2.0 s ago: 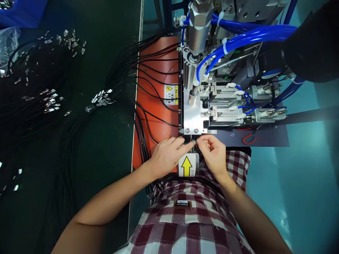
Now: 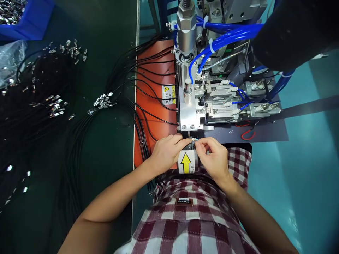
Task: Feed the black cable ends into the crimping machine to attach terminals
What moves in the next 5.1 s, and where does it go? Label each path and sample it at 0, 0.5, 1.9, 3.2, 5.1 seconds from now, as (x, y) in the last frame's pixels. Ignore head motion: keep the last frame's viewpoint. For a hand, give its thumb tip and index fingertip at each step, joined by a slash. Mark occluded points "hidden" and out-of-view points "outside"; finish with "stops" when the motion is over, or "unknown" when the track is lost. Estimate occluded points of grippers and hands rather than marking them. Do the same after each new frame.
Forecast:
black cable with stripped end: (150, 132) (150, 132) (149, 133) (142, 123) hidden
left hand: (186, 146)/(190, 141) (186, 146)/(190, 140) (178, 150)/(185, 140) (169, 135)/(175, 126) (118, 67)/(116, 65)
right hand: (198, 143)/(197, 146) (197, 139)/(198, 143) (197, 138)/(197, 141) (220, 152)/(216, 151) unknown

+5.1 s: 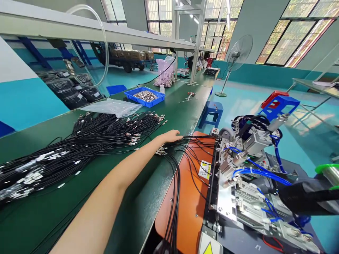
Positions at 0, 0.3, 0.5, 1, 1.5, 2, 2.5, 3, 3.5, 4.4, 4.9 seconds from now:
black cable with stripped end: hidden hidden hidden hidden (189, 221) (187, 206) (189, 207) (191, 206) stops
left hand: (181, 139)/(178, 137) (153, 153)/(151, 148) (158, 155)/(159, 147) (182, 204)/(184, 204) (185, 208)/(190, 206) outside (224, 246)/(225, 252) (225, 249)/(227, 249) (226, 247)/(228, 247) (225, 249)/(228, 249) (225, 250)/(228, 249)

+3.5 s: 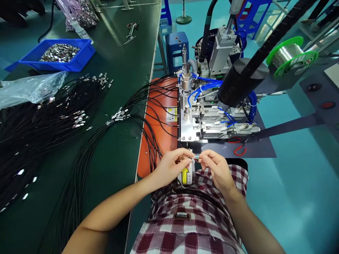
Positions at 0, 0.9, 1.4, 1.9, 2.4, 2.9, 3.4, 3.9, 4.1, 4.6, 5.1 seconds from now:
black cable with stripped end: (158, 146) (158, 146) (159, 146) (159, 148) (160, 153) (163, 154) (164, 154) (163, 154) (164, 152) stops
red-handled scissors: (240, 145) (240, 145) (240, 145) (240, 145) (240, 145) (240, 143) (240, 153) (234, 195) (222, 208) (207, 194) (208, 192)
left hand: (192, 160)/(195, 159) (191, 161)/(195, 160) (191, 162)/(194, 161) (192, 163)/(195, 161) (193, 169)/(201, 166) (196, 168)/(204, 165) (196, 169)/(201, 168) (193, 165)/(197, 165) (191, 165)/(195, 166) (190, 160)/(190, 163) (189, 161)/(190, 163)
right hand: (201, 156)/(200, 160) (197, 158)/(198, 161) (198, 158)/(199, 163) (201, 161)/(200, 161) (198, 168)/(196, 169) (238, 145)/(242, 141) (240, 154)/(245, 152) (237, 195)/(221, 191) (227, 201)/(202, 208) (203, 186)/(190, 194) (201, 184)/(192, 192)

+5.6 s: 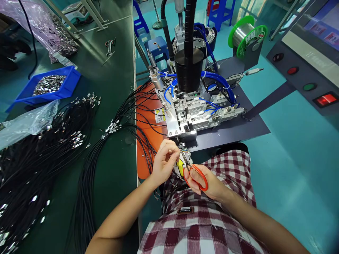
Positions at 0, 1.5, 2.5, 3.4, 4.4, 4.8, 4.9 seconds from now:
red-handled scissors: (193, 173) (240, 131) (226, 127) stops
left hand: (178, 152)/(179, 155) (180, 154)/(180, 151) (180, 151)/(181, 153) (180, 152)/(181, 155) (182, 162)/(182, 163) (183, 158)/(180, 161) (181, 155)/(179, 158)
right hand: (191, 169)/(187, 179) (241, 133)/(244, 132) (184, 152)/(185, 154) (182, 154)/(184, 154) (181, 155)/(184, 159) (182, 152)/(184, 156) (183, 150)/(185, 153)

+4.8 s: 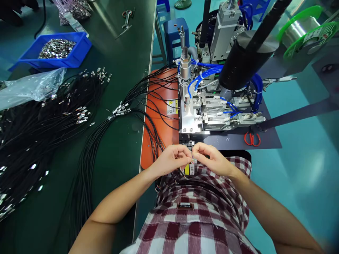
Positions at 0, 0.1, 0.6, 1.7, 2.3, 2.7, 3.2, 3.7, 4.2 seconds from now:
left hand: (195, 160)/(190, 161) (194, 156)/(190, 158) (195, 152)/(191, 156) stops

